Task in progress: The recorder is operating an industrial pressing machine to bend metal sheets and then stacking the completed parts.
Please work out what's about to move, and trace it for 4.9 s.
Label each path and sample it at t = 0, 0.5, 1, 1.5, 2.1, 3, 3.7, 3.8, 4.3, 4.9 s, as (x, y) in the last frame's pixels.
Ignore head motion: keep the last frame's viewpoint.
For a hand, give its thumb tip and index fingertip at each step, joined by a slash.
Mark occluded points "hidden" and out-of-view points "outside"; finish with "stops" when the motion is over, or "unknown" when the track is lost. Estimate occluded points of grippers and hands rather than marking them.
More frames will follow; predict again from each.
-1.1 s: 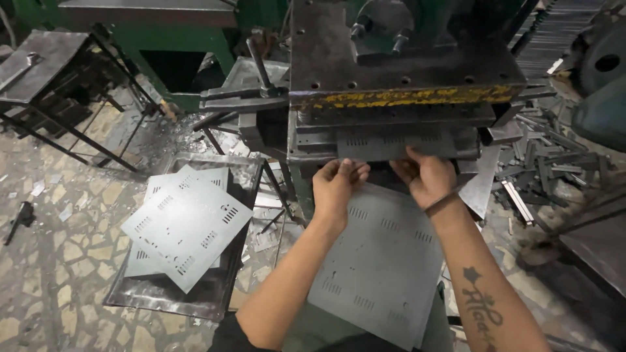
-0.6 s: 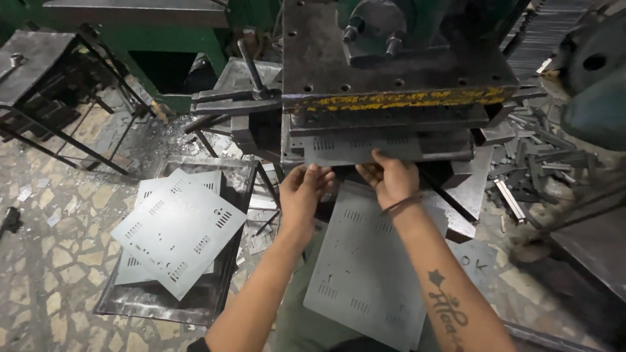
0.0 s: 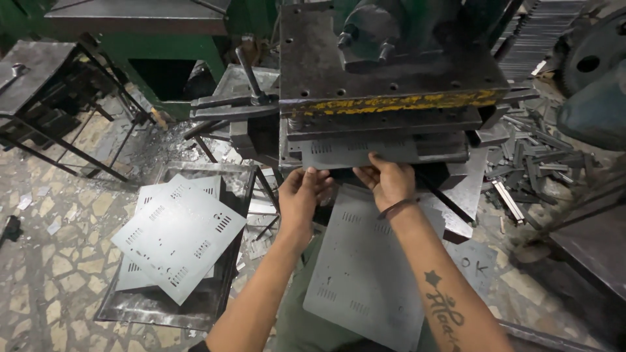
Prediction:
gray slotted metal sheet: (359, 151) (362, 159) (374, 246) (378, 278) (377, 285) (372, 291) stops
gray slotted metal sheet: (370, 266) (370, 266) hidden hidden (384, 219) hidden hidden hidden hidden hidden
gray slotted metal sheet with keyholes: (179, 239) (179, 239) (179, 239) (179, 239) (179, 239) (158, 263) (374, 201) (379, 200) (391, 224) (387, 177)
left hand: (308, 169)/(317, 170) (310, 167)/(317, 171) (306, 294)/(311, 290) (314, 261)/(311, 255) (348, 233)/(343, 224) (110, 319)/(129, 308) (323, 231)/(332, 227) (321, 234)/(332, 234) (322, 233)/(328, 225) (324, 207)/(332, 205)
right hand: (371, 152)/(375, 153) (368, 152)/(374, 159) (378, 323)/(381, 305) (435, 307)/(441, 296) (423, 248)/(422, 256) (421, 278)/(415, 279) (402, 238)/(413, 260) (408, 237)/(418, 258) (420, 231)/(420, 233) (400, 199)/(386, 205)

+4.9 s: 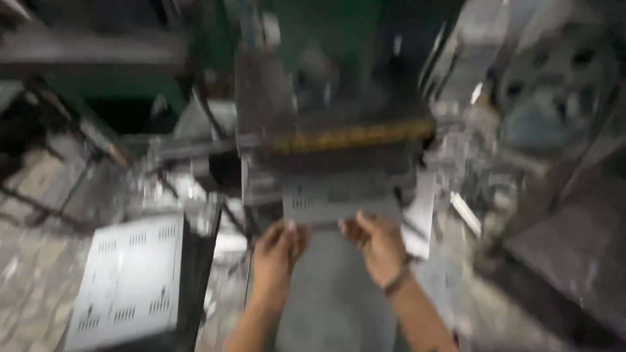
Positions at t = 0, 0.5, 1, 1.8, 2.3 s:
gray slotted metal sheet with keyholes: (340, 196) (328, 182) (343, 175) (316, 176) (322, 177)
left hand: (290, 228)/(297, 226) (277, 204)/(288, 206) (291, 196)/(299, 198) (265, 199)/(271, 198) (271, 194)/(274, 197)
right hand: (361, 215)/(348, 222) (357, 191)/(351, 193) (376, 187)/(372, 186) (349, 185)/(345, 186) (350, 181)/(355, 184)

